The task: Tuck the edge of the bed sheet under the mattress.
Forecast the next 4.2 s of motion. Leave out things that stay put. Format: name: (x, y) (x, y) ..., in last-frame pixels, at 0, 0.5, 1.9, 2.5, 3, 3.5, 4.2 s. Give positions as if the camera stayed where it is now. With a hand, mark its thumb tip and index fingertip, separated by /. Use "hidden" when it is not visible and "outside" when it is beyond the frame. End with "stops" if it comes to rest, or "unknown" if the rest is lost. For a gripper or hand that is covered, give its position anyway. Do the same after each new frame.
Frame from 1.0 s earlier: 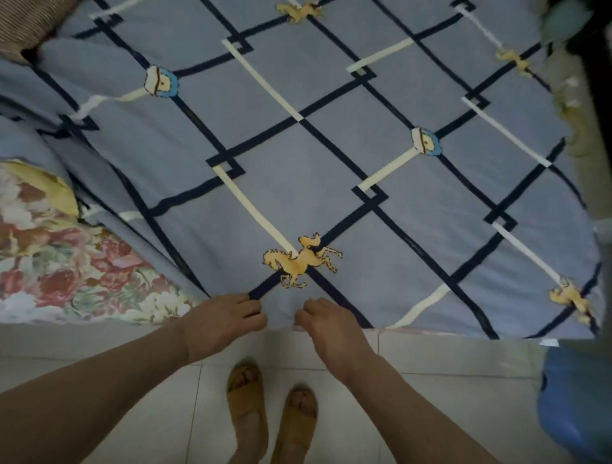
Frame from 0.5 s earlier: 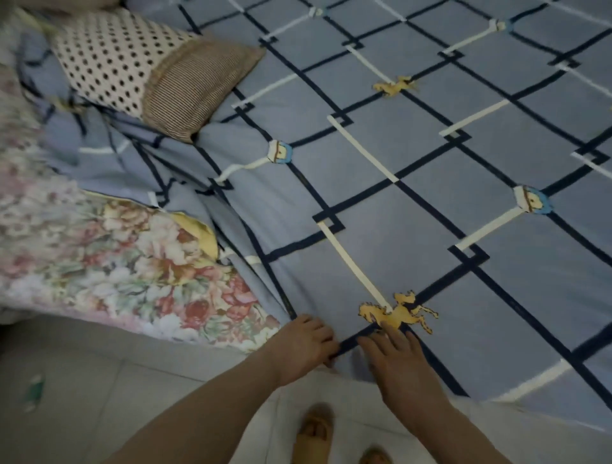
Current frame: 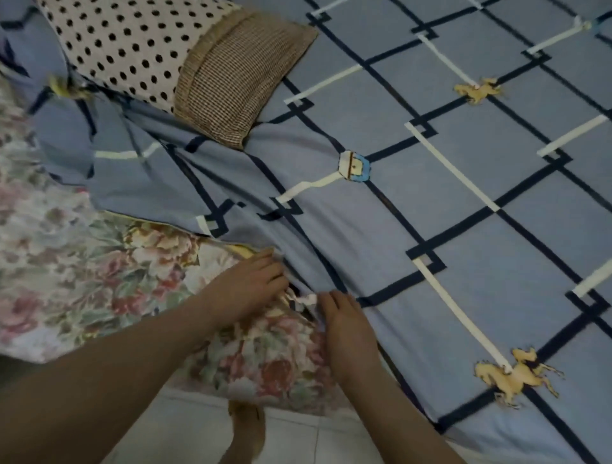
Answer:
blue patterned bed sheet: (411, 191) (413, 185) (237, 103) (117, 115) (15, 119) (51, 139) (62, 135)
left hand: (276, 295)/(281, 288) (268, 296)/(271, 296) (84, 274)/(80, 236) (2, 159)/(18, 158) outside (7, 176)/outside (5, 153)/outside
right hand: (324, 330)/(320, 310) (332, 354)/(323, 337) (140, 274)/(149, 273) (57, 178)/(45, 168) outside (2, 131)/outside (32, 120)/outside

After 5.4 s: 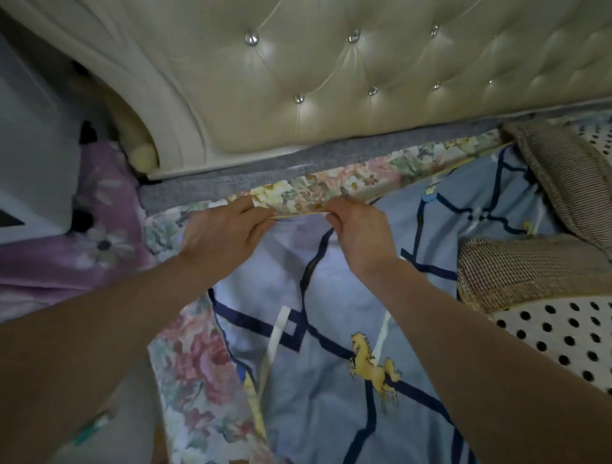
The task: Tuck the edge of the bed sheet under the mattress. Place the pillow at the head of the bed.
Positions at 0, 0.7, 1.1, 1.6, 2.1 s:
blue patterned bed sheet: (373, 316) (303, 228) (371, 241) (471, 344) (471, 344)
polka dot pillow with brown ends: (550, 320) (550, 320) (550, 320) (550, 320) outside
left hand: (266, 216)/(268, 215) (188, 186)/(194, 176) (206, 205)/(219, 187) (485, 292)/(542, 287) (551, 312)/(552, 311)
right hand: (340, 214)/(334, 214) (241, 186)/(229, 168) (249, 196)/(242, 170) (552, 385)/(608, 334) (608, 414)/(611, 400)

